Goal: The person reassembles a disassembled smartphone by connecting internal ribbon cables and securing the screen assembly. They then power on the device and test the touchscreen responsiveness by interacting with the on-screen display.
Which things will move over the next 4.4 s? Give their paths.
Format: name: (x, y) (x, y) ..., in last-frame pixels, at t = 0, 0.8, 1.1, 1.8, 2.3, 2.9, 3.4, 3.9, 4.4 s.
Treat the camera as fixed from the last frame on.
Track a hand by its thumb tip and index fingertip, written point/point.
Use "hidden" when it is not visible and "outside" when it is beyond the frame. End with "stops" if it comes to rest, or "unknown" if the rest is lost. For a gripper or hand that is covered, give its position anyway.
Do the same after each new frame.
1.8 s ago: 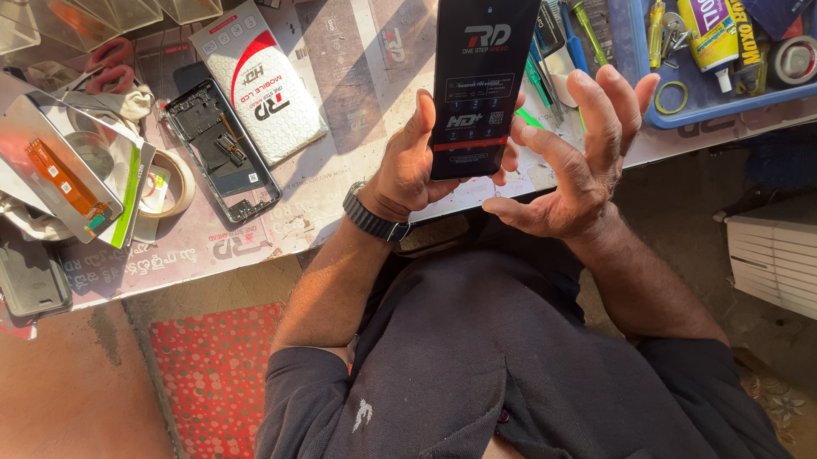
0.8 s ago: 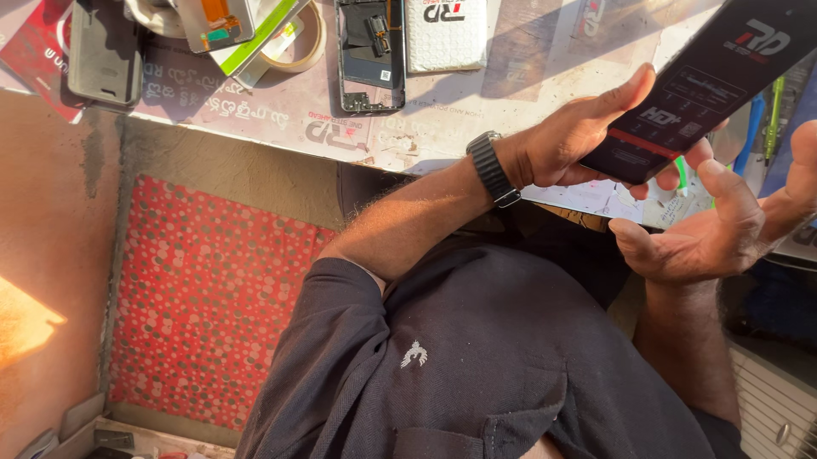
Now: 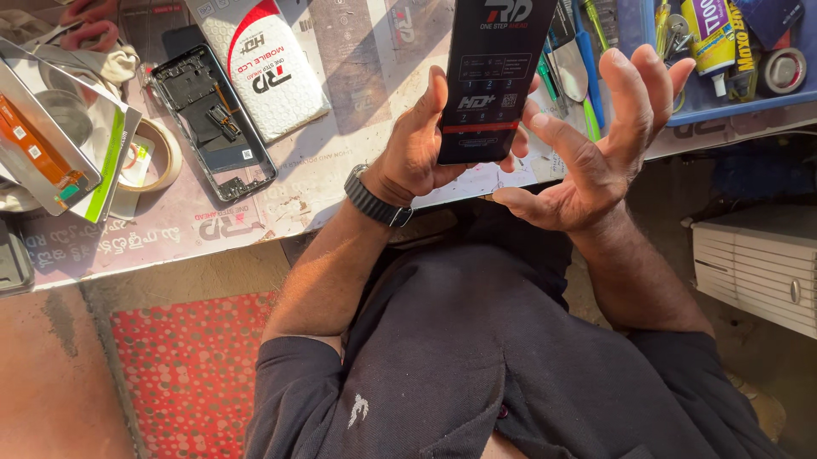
right hand: (500, 198)/(532, 123) (496, 190)/(529, 115) (479, 197)/(508, 113) (490, 191)/(519, 111) (489, 186)/(522, 109) (473, 196)/(496, 108) (471, 194)/(497, 106) (467, 191)/(494, 104) (477, 186)/(510, 114)

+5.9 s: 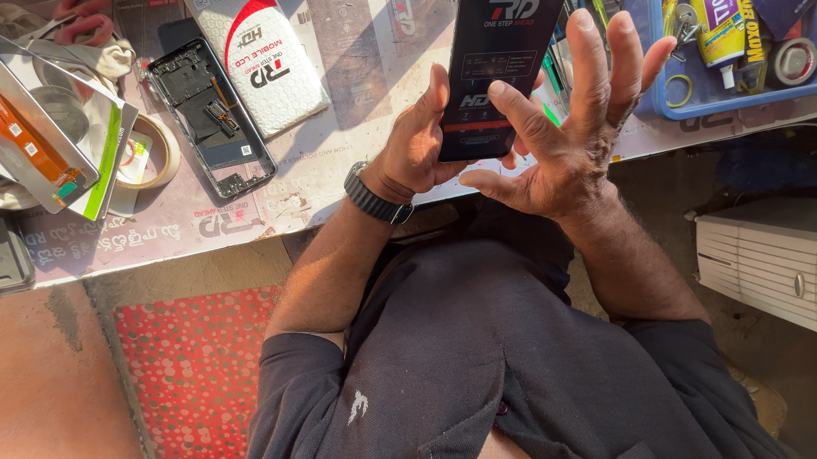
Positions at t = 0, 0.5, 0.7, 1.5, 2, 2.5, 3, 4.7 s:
smartphone with RD-branded screen film: (493, 66) (492, 68) (490, 66) (483, 75) (486, 59) (480, 57) outside hidden
left hand: (426, 77)/(514, 86) (425, 87)/(511, 79) (420, 76)/(505, 73) (414, 79)/(510, 91) (415, 70)/(510, 75) (414, 68)/(506, 72) (472, 16)/(540, 3) outside
right hand: (465, 182)/(492, 97) (469, 178)/(502, 96) (453, 185)/(471, 100) (472, 199)/(493, 140) (468, 194)/(503, 131) (472, 192)/(505, 132) (405, 203)/(425, 130) unknown

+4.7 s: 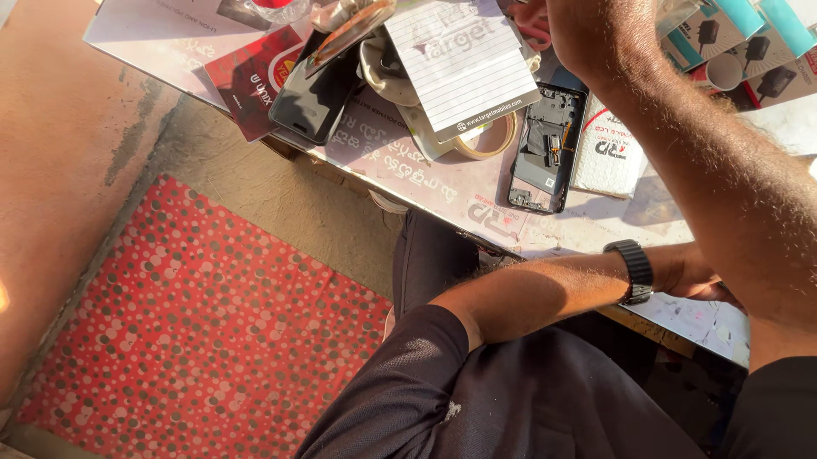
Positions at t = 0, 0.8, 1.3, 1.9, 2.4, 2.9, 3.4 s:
left hand: (792, 253)/(814, 270) (805, 259)/outside (795, 246)/outside (806, 247)/outside (800, 237)/outside (804, 265)/outside outside

